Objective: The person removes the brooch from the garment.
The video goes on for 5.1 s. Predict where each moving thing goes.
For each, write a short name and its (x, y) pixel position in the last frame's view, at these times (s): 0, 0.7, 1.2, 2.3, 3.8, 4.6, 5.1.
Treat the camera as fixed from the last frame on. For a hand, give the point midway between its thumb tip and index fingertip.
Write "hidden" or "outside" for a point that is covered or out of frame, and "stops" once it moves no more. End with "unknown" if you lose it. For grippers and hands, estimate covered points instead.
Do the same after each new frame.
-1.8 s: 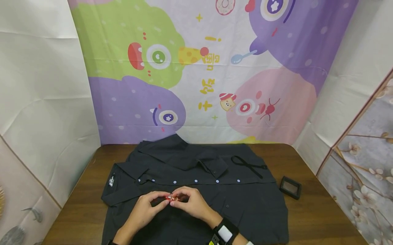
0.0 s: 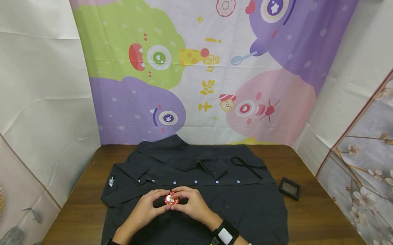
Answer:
round red brooch: (172, 199) (172, 199) (170, 198) (170, 197) (175, 194) (180, 190) (183, 188)
right hand: (170, 199) (171, 199) (170, 197) (170, 196) (174, 194) (179, 190) (182, 188)

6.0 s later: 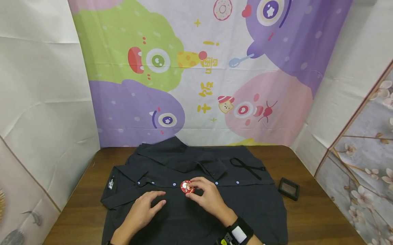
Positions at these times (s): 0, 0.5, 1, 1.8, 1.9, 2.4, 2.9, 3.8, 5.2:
round red brooch: (187, 187) (190, 186) (194, 184) (200, 181) (200, 181) (203, 180) (207, 179) (219, 173) (226, 174)
right hand: (185, 187) (188, 186) (192, 185) (197, 182) (198, 182) (200, 181) (203, 179) (214, 173) (222, 174)

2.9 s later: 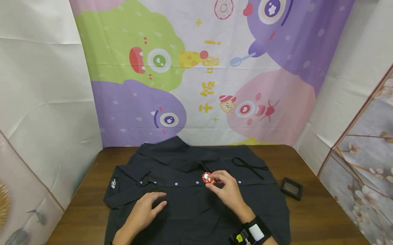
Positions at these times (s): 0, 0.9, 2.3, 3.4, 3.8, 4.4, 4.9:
round red brooch: (209, 178) (220, 172) (228, 174) (237, 174) (240, 173) (246, 174) (251, 173)
right hand: (205, 179) (215, 173) (224, 174) (232, 174) (235, 173) (240, 173) (246, 173)

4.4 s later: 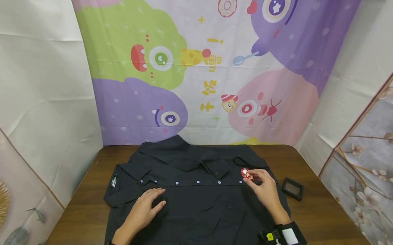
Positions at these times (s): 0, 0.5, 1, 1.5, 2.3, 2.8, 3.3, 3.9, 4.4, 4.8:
round red brooch: (247, 174) (252, 173) (258, 172) (262, 173) (271, 172) (276, 173) (281, 173) (286, 176) (289, 178) (291, 179)
right hand: (241, 173) (247, 173) (252, 172) (256, 172) (264, 171) (269, 171) (273, 172) (278, 175) (281, 177) (284, 179)

